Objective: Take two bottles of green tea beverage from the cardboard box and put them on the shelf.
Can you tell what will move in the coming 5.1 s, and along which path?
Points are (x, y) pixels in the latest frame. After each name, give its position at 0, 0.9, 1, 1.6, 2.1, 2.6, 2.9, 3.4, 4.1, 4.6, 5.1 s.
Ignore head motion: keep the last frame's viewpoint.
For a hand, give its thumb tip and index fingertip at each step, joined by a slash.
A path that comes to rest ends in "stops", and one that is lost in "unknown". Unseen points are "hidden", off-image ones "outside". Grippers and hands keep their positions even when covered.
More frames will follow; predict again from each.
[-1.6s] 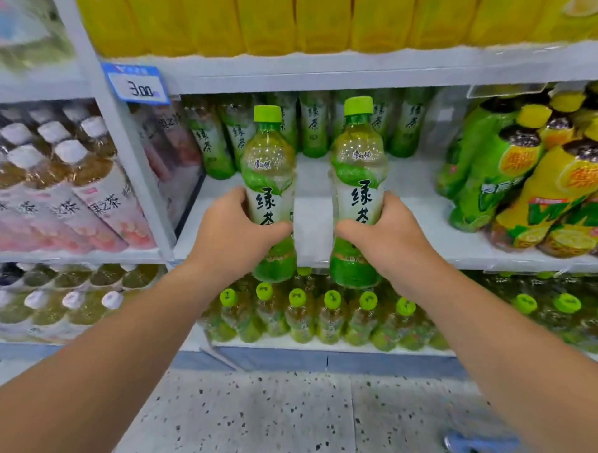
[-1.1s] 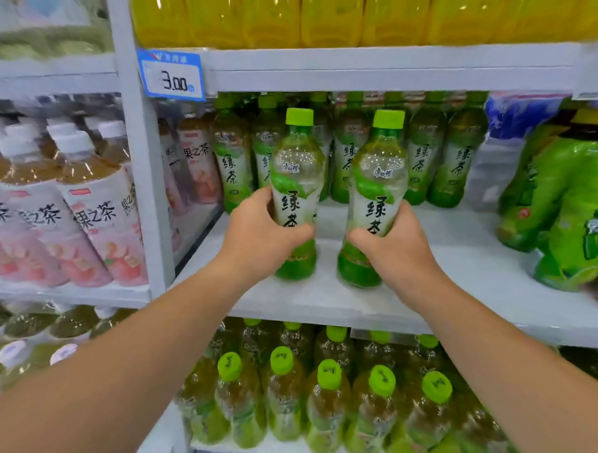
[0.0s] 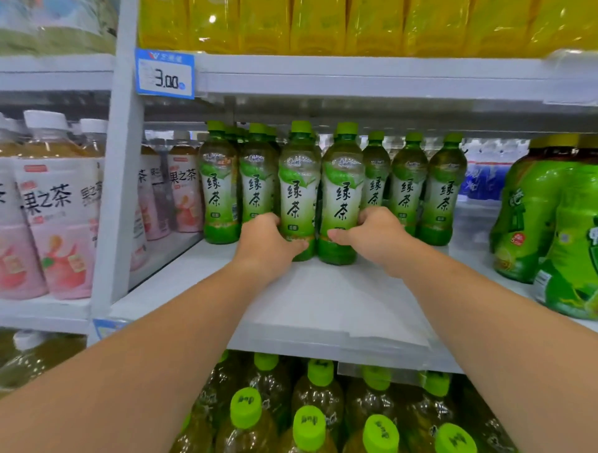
green tea bottle: (299, 191) (295, 185) (294, 185) (294, 185) (292, 187) (302, 172) stops
green tea bottle: (341, 193) (332, 187) (331, 186) (331, 187) (330, 189) (346, 163) stops
left hand: (309, 241)/(291, 236) (300, 226)/(278, 242) (297, 232)/(279, 246) (301, 229)/(279, 240) (294, 217)/(289, 231) (305, 226)/(301, 232) (323, 243)/(315, 247) unknown
right hand: (326, 231)/(343, 228) (326, 228)/(336, 226) (326, 228)/(335, 227) (323, 229)/(333, 228) (333, 220)/(338, 225) (345, 232)/(340, 233) (374, 249)/(369, 250) unknown

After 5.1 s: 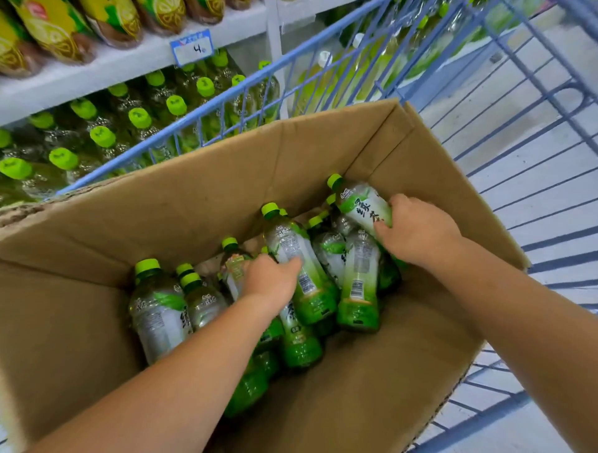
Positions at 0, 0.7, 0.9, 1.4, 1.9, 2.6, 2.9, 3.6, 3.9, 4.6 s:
green tea bottle: (299, 263) (315, 255) (310, 258) (299, 248) (228, 244) outside outside outside outside outside
green tea bottle: (368, 213) (363, 234) (361, 233) (354, 242) (180, 314) hidden hidden outside outside outside
left hand: (299, 253)/(283, 271) (336, 272)/(314, 273) (328, 280)/(304, 269) (308, 272)/(280, 263) (87, 362)/(63, 314) unknown
right hand: (371, 220)/(392, 215) (345, 250)/(361, 247) (346, 248)/(362, 239) (334, 260)/(348, 245) (202, 366)/(216, 295) unknown

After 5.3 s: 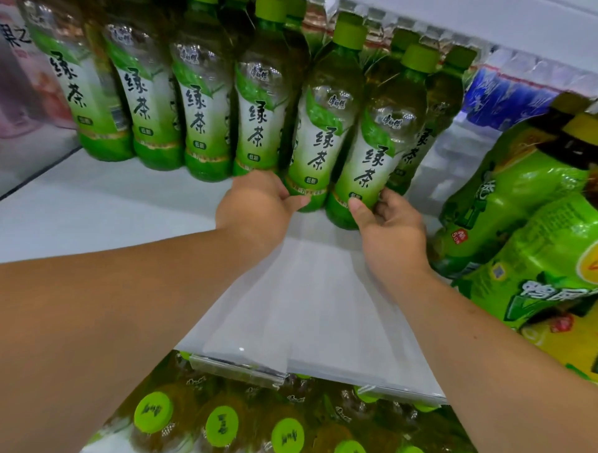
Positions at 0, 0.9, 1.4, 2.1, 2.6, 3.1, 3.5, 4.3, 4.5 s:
green tea bottle: (323, 120) (319, 104) (319, 113) hidden hidden hidden hidden hidden hidden
green tea bottle: (381, 140) (368, 119) (373, 127) hidden hidden hidden hidden hidden hidden
left hand: (308, 193)/(289, 206) (302, 184)/(293, 198) (306, 192)/(296, 203) (295, 301)/(285, 252) unknown
right hand: (351, 201)/(360, 187) (340, 191)/(349, 193) (343, 194)/(351, 192) (341, 298)/(352, 271) unknown

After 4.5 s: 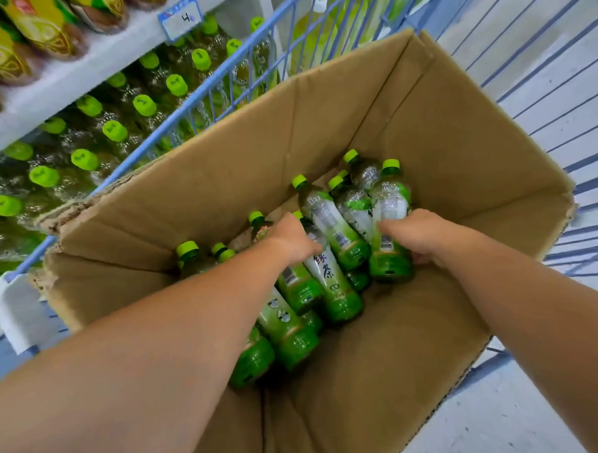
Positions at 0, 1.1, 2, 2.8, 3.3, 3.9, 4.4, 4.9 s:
green tea bottle: (328, 271) (340, 260) (293, 235) outside outside outside outside outside
green tea bottle: (390, 220) (389, 217) (408, 241) hidden outside outside outside outside
left hand: (329, 245)/(292, 226) (361, 264)/(311, 224) (326, 247)/(315, 236) unknown
right hand: (378, 222)/(392, 231) (380, 231)/(379, 215) (377, 256)/(379, 241) outside outside outside outside outside

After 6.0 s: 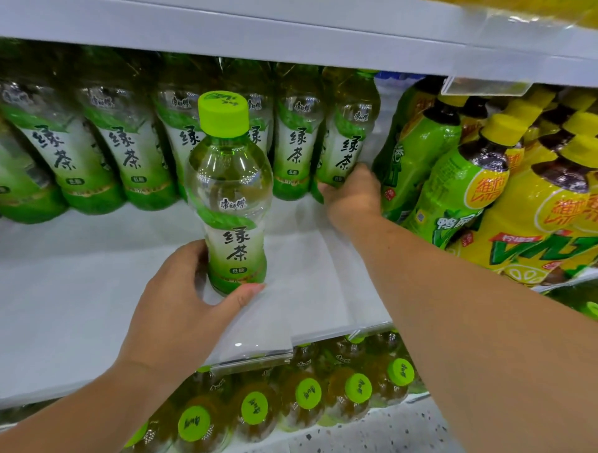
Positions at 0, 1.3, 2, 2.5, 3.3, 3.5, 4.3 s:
green tea bottle: (231, 196) (66, 186) outside outside outside stops
green tea bottle: (344, 138) (338, 153) stops
left hand: (263, 289)/(231, 250) (137, 278)/(121, 261) (5, 248)/outside outside outside (24, 423)/(65, 365) unknown
right hand: (320, 182)/(345, 172) (97, 265)/(113, 231) outside outside (105, 304)/(119, 284) (186, 377)/(197, 338) unknown

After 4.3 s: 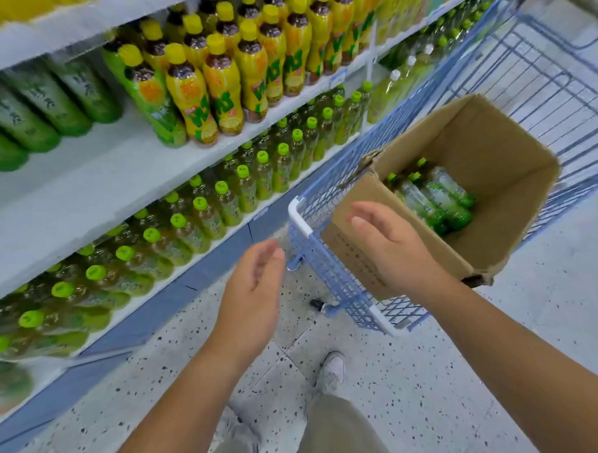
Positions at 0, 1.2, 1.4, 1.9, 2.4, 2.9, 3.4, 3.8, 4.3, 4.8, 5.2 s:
green tea bottle: hidden (381, 216) (379, 228) (387, 228) (410, 208) (449, 181) (355, 190) (118, 309) outside outside outside
green tea bottle: (443, 202) (443, 202) (442, 199) (438, 201) (441, 194) (473, 172) (443, 144) (238, 227) (122, 242) (36, 193) outside
left hand: (279, 248)/(284, 234) (401, 216)/(372, 224) (396, 227)/(373, 236) (407, 218)/(379, 236) (425, 208)/(398, 212) (463, 170)/(437, 178) (378, 174)/(354, 174) (138, 291)/(108, 294) (13, 299)/outside outside outside
right hand: (354, 217)/(349, 202) (459, 195)/(460, 198) (457, 196)/(459, 198) (437, 203)/(446, 200) (437, 194)/(441, 190) (465, 175)/(465, 171) (423, 153)/(429, 143) (205, 254)/(212, 235) (91, 262)/(96, 246) (8, 221)/(16, 197) outside

